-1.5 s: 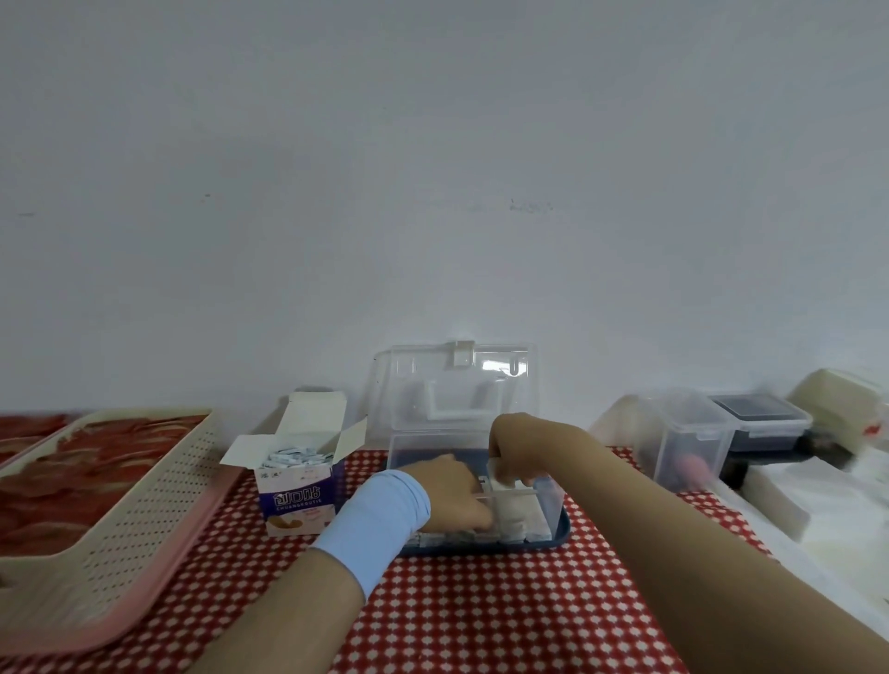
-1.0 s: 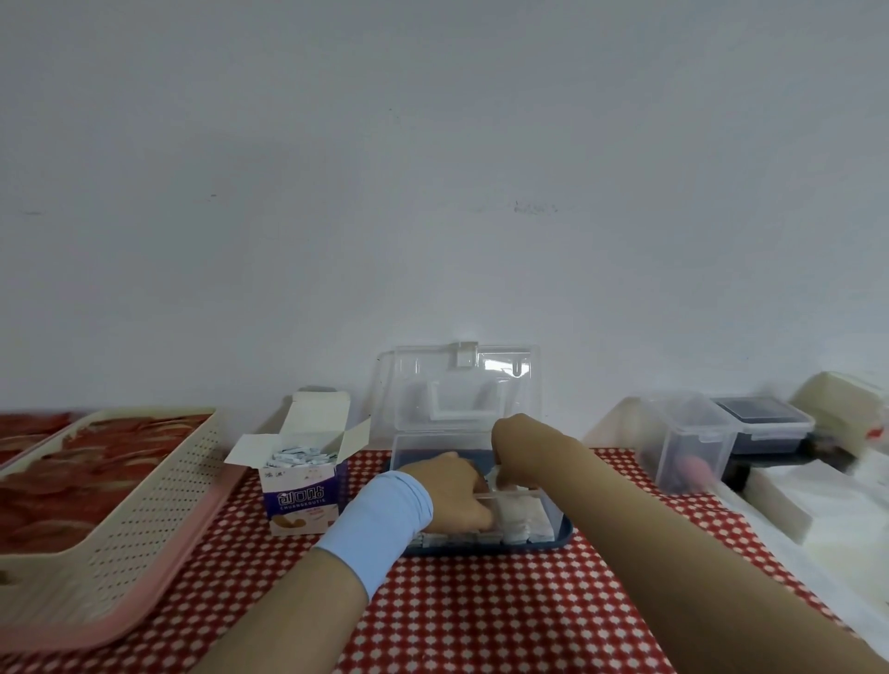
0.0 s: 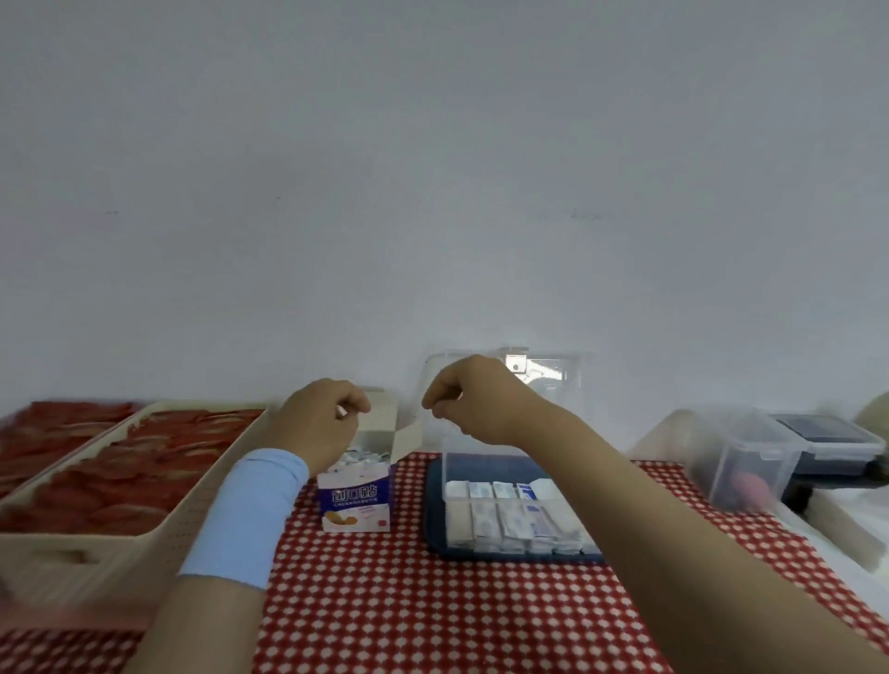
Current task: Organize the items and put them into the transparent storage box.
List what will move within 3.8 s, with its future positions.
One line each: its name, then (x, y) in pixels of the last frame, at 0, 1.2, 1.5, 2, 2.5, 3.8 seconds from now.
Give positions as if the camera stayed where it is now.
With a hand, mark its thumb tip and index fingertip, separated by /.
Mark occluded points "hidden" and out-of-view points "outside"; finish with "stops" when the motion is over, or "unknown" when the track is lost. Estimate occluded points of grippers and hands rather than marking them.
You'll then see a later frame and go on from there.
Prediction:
stack of white wrapped bandages: hidden (357, 438) (364, 423) (384, 414) (399, 430) (419, 409)
left hand: (348, 411)/(373, 412) (340, 420)/(337, 431) (336, 420)/(330, 436) (374, 399)/(373, 393) (395, 422)/(392, 422) (418, 391)/(445, 395)
right hand: (440, 403)/(425, 404) (356, 420)/(356, 419) (382, 395)/(380, 401) (407, 383)/(403, 390) (421, 402)/(419, 404) (401, 463)/(430, 424)

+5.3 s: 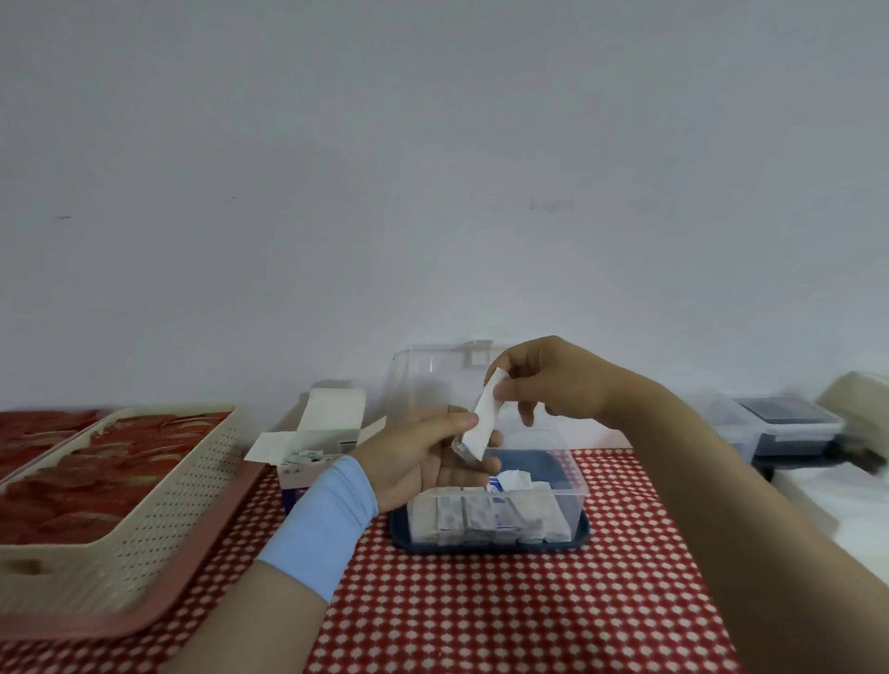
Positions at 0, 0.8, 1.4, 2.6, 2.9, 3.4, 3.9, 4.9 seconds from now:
stack of white wrapped bandages: (482, 416) (548, 501) (551, 502) (508, 493) stops
bunch of pale printed bandages: hidden hidden hidden hidden hidden (322, 436) (323, 430) (310, 421)
left hand: (478, 417)/(492, 428) (531, 511)/(514, 524) (529, 516)/(525, 509) (294, 439)/(311, 436) (298, 441)/(312, 428) (310, 413)/(313, 436) (308, 428)/(312, 433) (301, 384)/(307, 385)
right hand: (502, 390)/(491, 396) (540, 470)/(543, 457) (544, 468)/(541, 466) (327, 435)/(317, 431) (334, 444)/(326, 448) (342, 414)/(335, 414) (345, 395)/(340, 404) (320, 396)/(320, 401)

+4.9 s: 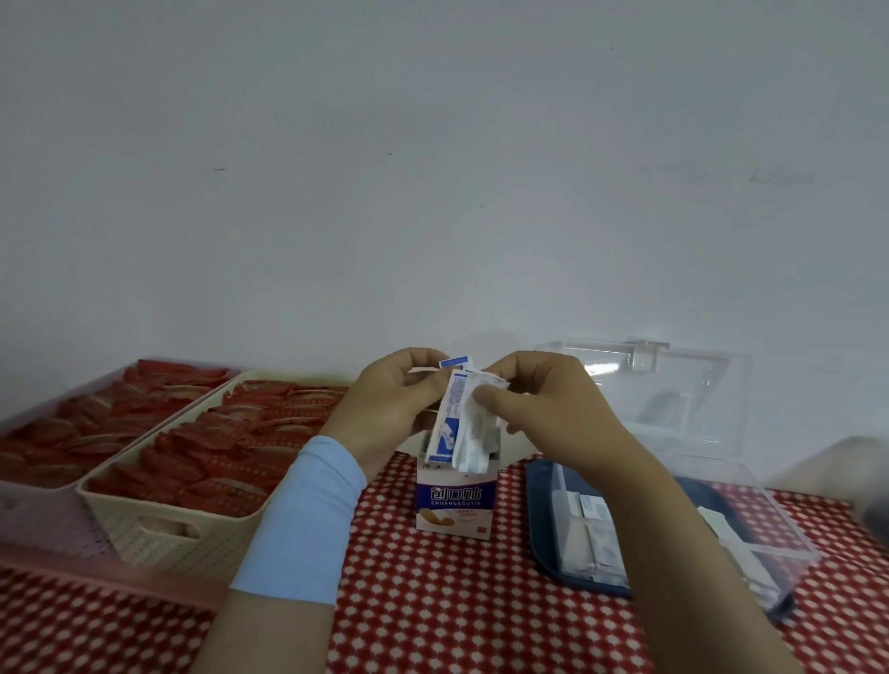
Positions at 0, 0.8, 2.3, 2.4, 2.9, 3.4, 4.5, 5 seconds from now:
bunch of pale printed bandages: (465, 416) (466, 395) (473, 427) (479, 438) (541, 439) (589, 506) (577, 523) (577, 523)
left hand: (458, 371)/(460, 372) (469, 368)/(497, 364) (484, 409)/(505, 401) (490, 416)/(510, 410) (528, 445)/(541, 456) (568, 462)/(562, 490) (522, 441)/(532, 463) (434, 419)/(449, 413)
right hand: (480, 388)/(480, 394) (464, 360)/(482, 320) (488, 392)/(470, 378) (496, 403)/(484, 409) (553, 405)/(544, 413) (595, 461)/(605, 474) (594, 486)/(573, 457) (488, 399)/(475, 393)

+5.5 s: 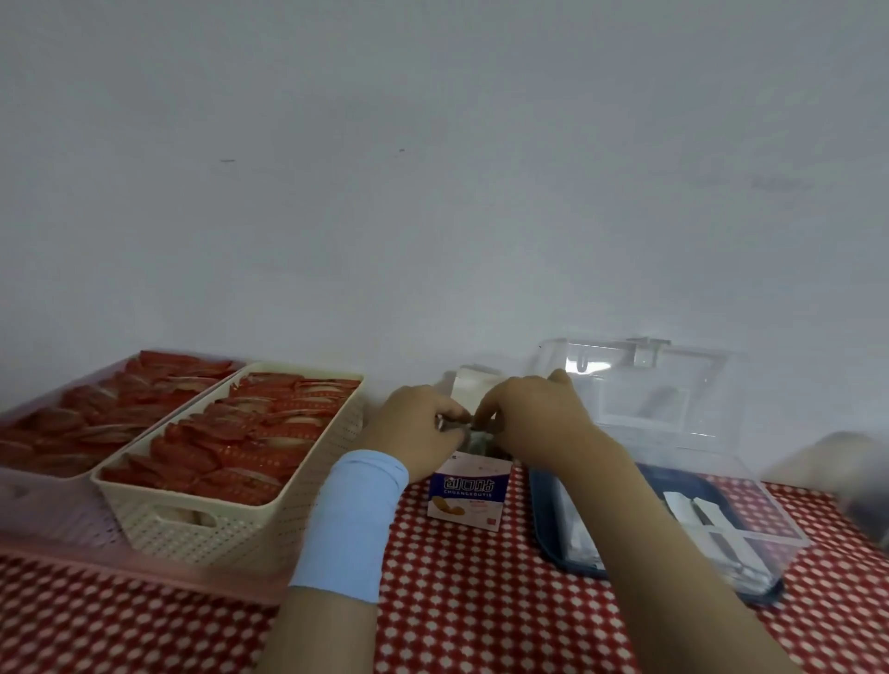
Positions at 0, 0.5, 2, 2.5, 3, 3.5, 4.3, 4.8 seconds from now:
bunch of blue-and-white bandages: hidden (484, 436) (497, 412) (489, 388) (498, 389) (540, 427) (647, 433) (634, 432)
left hand: (464, 423)/(476, 412) (473, 413)/(473, 432) (492, 373)/(518, 391) (484, 356)/(510, 367) (500, 363)/(520, 377) (547, 402)/(564, 405) (652, 432)/(661, 451) (621, 394)/(614, 405)
right hand: (486, 421)/(472, 416) (500, 422)/(490, 422) (516, 368)/(511, 369) (473, 457)/(501, 405) (472, 447)/(513, 410) (559, 396)/(546, 400) (667, 395)/(653, 410) (659, 401)/(651, 414)

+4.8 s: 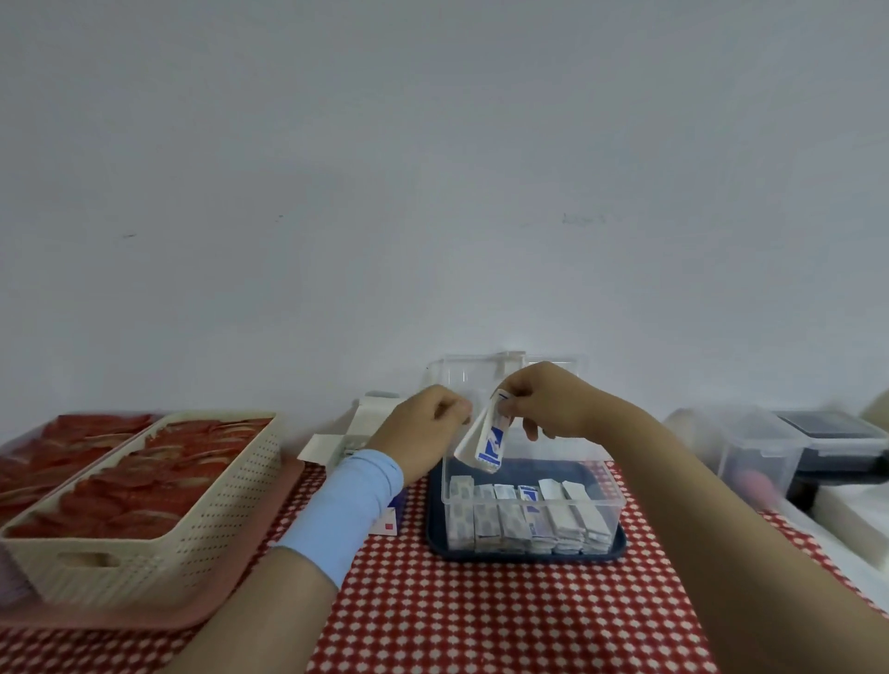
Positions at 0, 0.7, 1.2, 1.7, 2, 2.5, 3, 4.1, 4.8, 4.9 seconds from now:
bunch of blue-and-white bandages: (488, 431) (480, 406) (484, 402) (499, 409) (502, 465) (484, 502) (483, 510) hidden hidden hidden
left hand: (466, 401)/(468, 410) (478, 389)/(500, 394) (479, 392)/(505, 393) (489, 395)/(504, 409) (481, 453)/(484, 461) (470, 511)/(458, 502) (474, 519)/(470, 508) (332, 434)/(350, 428) (340, 420)/(349, 419) (356, 433)/(357, 423)
right hand: (505, 403)/(499, 415) (475, 383)/(484, 351) (474, 392)/(480, 391) (510, 386)/(502, 395) (510, 441)/(511, 449) (488, 475)/(495, 480) (483, 477)/(482, 468) (359, 449)/(348, 444) (357, 423)/(361, 422) (362, 412)/(359, 412)

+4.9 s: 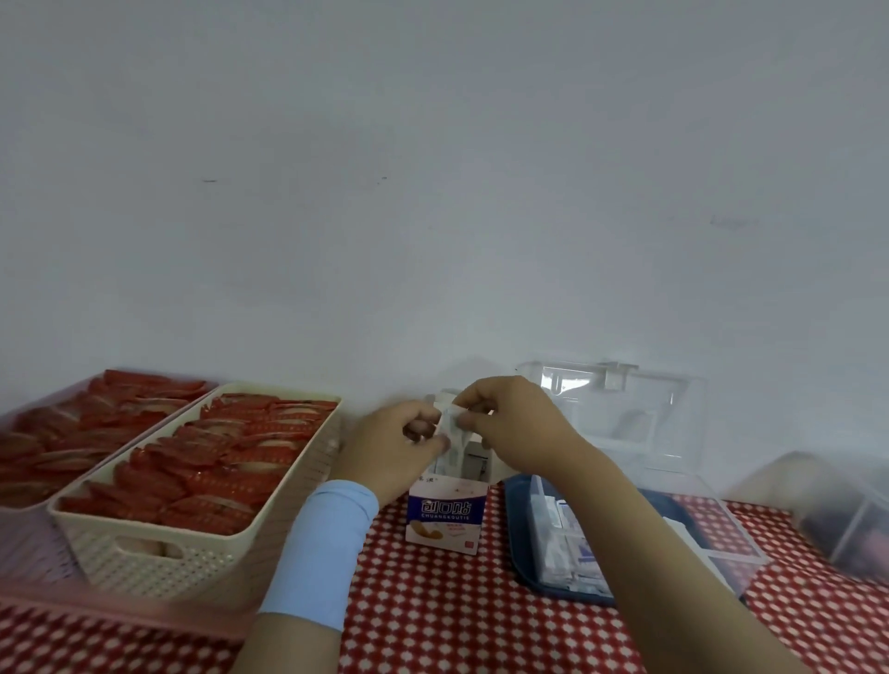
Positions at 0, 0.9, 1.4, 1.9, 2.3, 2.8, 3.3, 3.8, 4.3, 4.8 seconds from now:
bunch of whitish wrapped bandages: (449, 434) (592, 470) (659, 495) (662, 521) (658, 487) (652, 480) (679, 492) (648, 511) (633, 532) (633, 551)
left hand: (447, 435)/(446, 423) (575, 442)/(586, 447) (625, 450)/(650, 466) (644, 483)/(655, 491) (630, 468)/(641, 474) (625, 453)/(642, 462) (652, 462)/(662, 472) (613, 500)/(627, 513) (607, 524)/(616, 537) (624, 551)/(586, 561)
right hand: (455, 413)/(451, 412) (571, 464)/(575, 418) (605, 553)/(638, 499) (637, 475)/(610, 445) (629, 469)/(633, 420) (616, 543)/(633, 488) (656, 446)/(644, 450) (640, 484)/(634, 492) (624, 497)/(635, 511) (606, 510)/(604, 500)

